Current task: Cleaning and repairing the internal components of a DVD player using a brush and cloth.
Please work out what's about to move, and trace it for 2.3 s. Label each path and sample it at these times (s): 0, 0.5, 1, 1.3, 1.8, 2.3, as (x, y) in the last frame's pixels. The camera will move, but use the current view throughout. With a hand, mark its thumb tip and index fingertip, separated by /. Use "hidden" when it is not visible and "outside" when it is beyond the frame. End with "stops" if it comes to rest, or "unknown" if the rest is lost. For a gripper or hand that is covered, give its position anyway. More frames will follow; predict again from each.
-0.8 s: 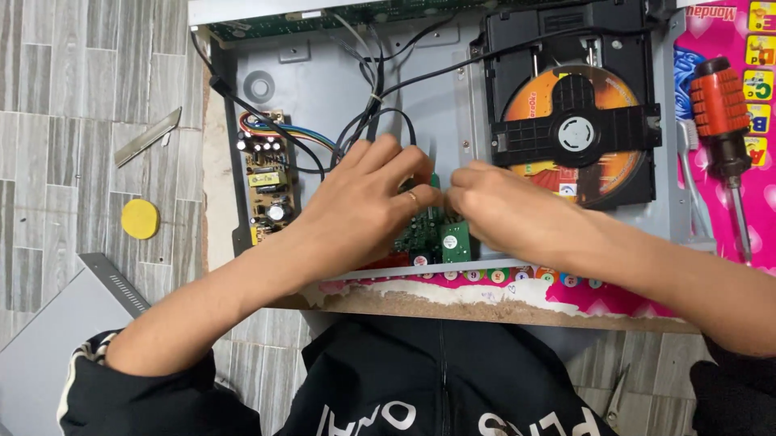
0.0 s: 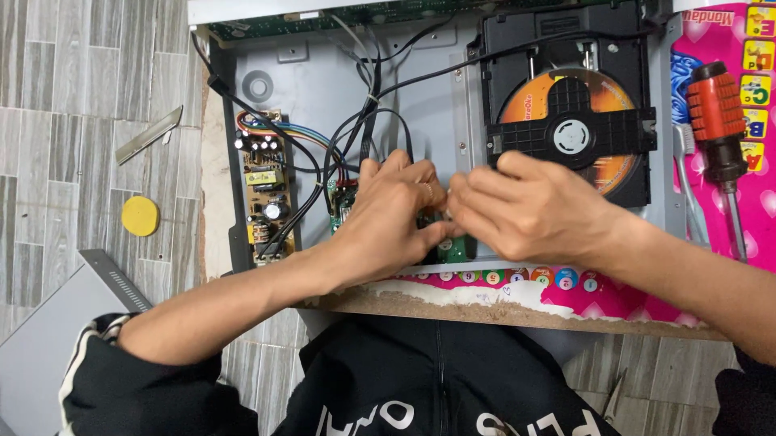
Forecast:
small white cloth wad: hidden hidden (442, 162) (391, 184) (467, 78) (383, 141)
left hand: (452, 232)/(439, 222) (426, 199)/(415, 201) (310, 194)/(300, 194) (346, 187)/(343, 185) (408, 185)/(411, 165) (447, 236)/(453, 219)
right hand: (465, 199)/(460, 190) (452, 212)/(460, 211) (451, 164)/(442, 153) (402, 186)/(390, 169) (471, 94)/(463, 67) (403, 128)/(398, 127)

